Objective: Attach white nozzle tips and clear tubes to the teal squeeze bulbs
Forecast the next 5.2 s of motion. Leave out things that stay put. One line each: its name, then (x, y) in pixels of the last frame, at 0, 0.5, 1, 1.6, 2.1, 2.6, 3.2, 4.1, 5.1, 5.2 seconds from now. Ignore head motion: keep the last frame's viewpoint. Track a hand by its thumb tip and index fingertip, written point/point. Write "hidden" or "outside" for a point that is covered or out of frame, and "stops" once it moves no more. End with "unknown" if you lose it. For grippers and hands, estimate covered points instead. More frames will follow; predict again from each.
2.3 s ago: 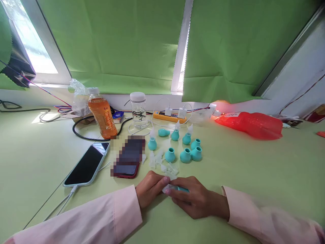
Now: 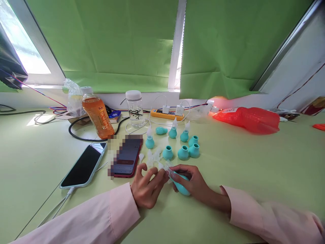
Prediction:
teal squeeze bulb: (181, 183) (182, 180) (182, 178) (183, 183) (183, 180) (183, 181) (183, 179) (179, 188) (179, 190) (178, 191)
clear plastic tube: (171, 172) (170, 172) (170, 172) (171, 174) (172, 174) (172, 174) (173, 161) (164, 186) (167, 192) (167, 192)
left hand: (164, 178)/(169, 176) (163, 175)/(167, 174) (163, 182)/(167, 178) (163, 181)/(170, 177) (164, 177)/(168, 178) (164, 187)/(168, 180) (164, 179)/(165, 178) (168, 185)/(164, 185) (164, 189)/(163, 197) (164, 189)/(163, 198)
right hand: (172, 175)/(168, 172) (171, 177)/(169, 170) (172, 178)/(169, 170) (172, 179)/(169, 172) (173, 180)/(170, 171) (174, 182)/(171, 171) (177, 169)/(175, 167) (168, 195)/(168, 183) (172, 196)/(166, 188) (172, 195)/(165, 188)

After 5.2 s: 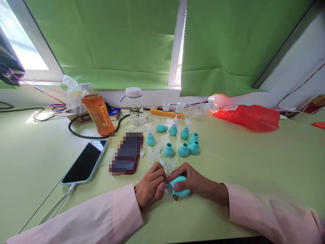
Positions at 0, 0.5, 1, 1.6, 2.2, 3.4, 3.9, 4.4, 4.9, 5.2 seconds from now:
teal squeeze bulb: (180, 186) (184, 181) (194, 163) (206, 123) (185, 137) stops
teal squeeze bulb: (150, 140) (150, 140) (150, 140) (150, 140) (150, 140) (150, 140) (159, 131) (192, 180) (190, 180) (187, 177)
clear plastic tube: (168, 188) (166, 182) (169, 165) (169, 148) (163, 133) hidden hidden hidden hidden hidden
clear plastic tube: hidden hidden hidden hidden hidden hidden (152, 127) (175, 166) (177, 175) (173, 166)
white nozzle tip: (150, 128) (150, 128) (150, 128) (150, 128) (150, 128) (150, 128) (149, 124) (166, 159) (156, 158) hidden
left hand: (166, 185)/(164, 194) (160, 177)/(161, 185) (169, 168)/(165, 163) (171, 150)/(168, 146) (163, 136)/(159, 134) (159, 154)/(157, 145) (156, 129)/(153, 124) (170, 150)/(167, 169) (162, 157)/(159, 168) (162, 166)/(164, 160)
right hand: (174, 191)/(166, 184) (178, 173)/(171, 176) (188, 154)/(182, 155) (207, 115)/(207, 114) (189, 133)/(189, 133) (188, 136)/(187, 137) (188, 143)/(187, 135) (182, 173)/(177, 178) (183, 175)/(177, 179) (181, 168)/(179, 176)

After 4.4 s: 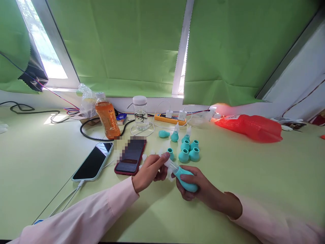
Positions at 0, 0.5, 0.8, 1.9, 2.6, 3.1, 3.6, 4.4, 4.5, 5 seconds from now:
teal squeeze bulb: (187, 180) (187, 182) (185, 179) (182, 181) (184, 178) (184, 184) (186, 195) (191, 139) (182, 131) (170, 143)
clear plastic tube: (173, 168) (175, 177) (173, 169) (170, 173) (173, 167) (170, 179) (174, 190) (176, 166) (176, 166) hidden
white nozzle tip: (166, 161) (157, 160) hidden hidden hidden hidden hidden hidden hidden hidden
left hand: (169, 153)/(167, 170) (162, 159)/(159, 170) (163, 169)/(165, 163) (165, 175)/(164, 183) (160, 164)/(160, 165) (177, 175)/(170, 184) (180, 178)/(169, 190) (174, 176)/(173, 171) (175, 177)/(173, 170) (173, 173)/(171, 170)
right hand: (179, 175)/(175, 179) (181, 177)/(175, 181) (179, 171)/(177, 179) (174, 182)/(174, 179) (176, 176)/(177, 176) (175, 188)/(172, 182) (179, 202)/(177, 199) (187, 142)/(185, 137) (179, 132)/(179, 131) (169, 140)/(168, 136)

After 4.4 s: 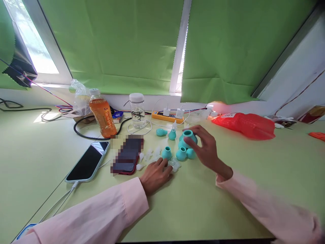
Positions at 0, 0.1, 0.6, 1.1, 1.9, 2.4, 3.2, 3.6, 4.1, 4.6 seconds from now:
teal squeeze bulb: (189, 138) (180, 130) (168, 142) stops
teal squeeze bulb: (161, 132) (161, 132) (161, 132) (155, 128) (188, 177) (189, 174) (186, 172) (187, 178) (194, 157) (185, 164)
clear plastic tube: hidden hidden hidden hidden (173, 176) (174, 168) (172, 170) (172, 171) (172, 165) (171, 165)
white nozzle tip: hidden hidden hidden hidden (167, 176) (166, 168) hidden hidden hidden hidden
left hand: (172, 174)/(171, 170) (172, 176)/(170, 169) (171, 172)/(169, 168) (169, 171)/(168, 168) (175, 180)/(166, 174) (173, 171)/(167, 167) (174, 179)/(167, 172) (176, 181)/(166, 175) (172, 171)/(168, 164) (171, 169)/(169, 160)
right hand: (185, 140)/(183, 136) (177, 131)/(177, 130) (166, 139)/(166, 134) (159, 130)/(153, 127) (179, 180)/(179, 171) (179, 175)/(181, 169) (176, 174)/(178, 169) (179, 177)/(179, 170) (189, 158)/(193, 153) (185, 161)/(188, 157)

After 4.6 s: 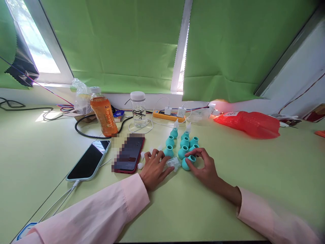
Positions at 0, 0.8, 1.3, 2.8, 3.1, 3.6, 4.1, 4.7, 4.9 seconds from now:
teal squeeze bulb: (185, 135) (185, 135) (185, 135) (185, 135) (185, 135) (185, 135) (185, 135) (185, 134) (191, 120)
clear plastic tube: (173, 163) (180, 172) (180, 172) (181, 176) (183, 179) (176, 178) (172, 174) stops
clear plastic tube: hidden hidden hidden hidden hidden hidden hidden (188, 129) (200, 115)
white nozzle tip: hidden (175, 170) (175, 170) (174, 174) (166, 173) (163, 173) (163, 173) hidden hidden
white nozzle tip: (188, 125) (188, 125) (188, 125) (188, 125) (188, 125) (188, 125) (188, 125) (188, 124) (207, 111)
left hand: (173, 168)/(172, 159) (173, 174)/(179, 167) (175, 173)/(180, 172) (176, 174)/(177, 176) (168, 162)/(170, 165) (164, 159)/(164, 159) stops
right hand: (188, 159)/(191, 155) (182, 179)/(180, 171) (183, 176)/(178, 171) (186, 179)/(180, 175) (186, 181)/(182, 179) (180, 180)/(175, 177) (176, 176)/(178, 172) (187, 128)/(190, 129) (197, 119)/(197, 118)

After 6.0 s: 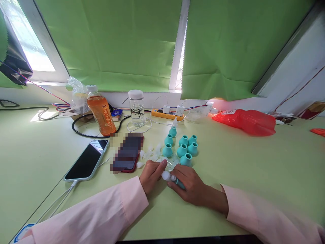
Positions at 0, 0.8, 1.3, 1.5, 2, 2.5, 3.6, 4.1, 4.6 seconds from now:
teal squeeze bulb: (180, 184) (184, 181) (185, 178) (186, 176) (184, 179) (185, 178) (193, 167) (187, 180) (184, 182)
clear plastic tube: (173, 178) (177, 176) hidden hidden hidden hidden (182, 159) (171, 175) (169, 178)
white nozzle tip: (166, 176) (172, 173) (174, 167) (173, 167) hidden hidden hidden hidden hidden
left hand: (166, 161)/(159, 178) (168, 172)/(173, 164) (173, 172)/(178, 169) (172, 173)/(177, 172) (173, 172)/(176, 171) (172, 172)/(175, 169) (160, 155)/(161, 154) (167, 164)/(169, 162) (172, 171)/(166, 181)
right hand: (170, 183)/(170, 181) (174, 179)/(170, 170) (176, 177)/(174, 169) (176, 175)/(174, 167) (178, 173)/(173, 167) (178, 173)/(174, 167) (182, 166)/(179, 158) (176, 182)/(178, 174) (174, 187)/(175, 177)

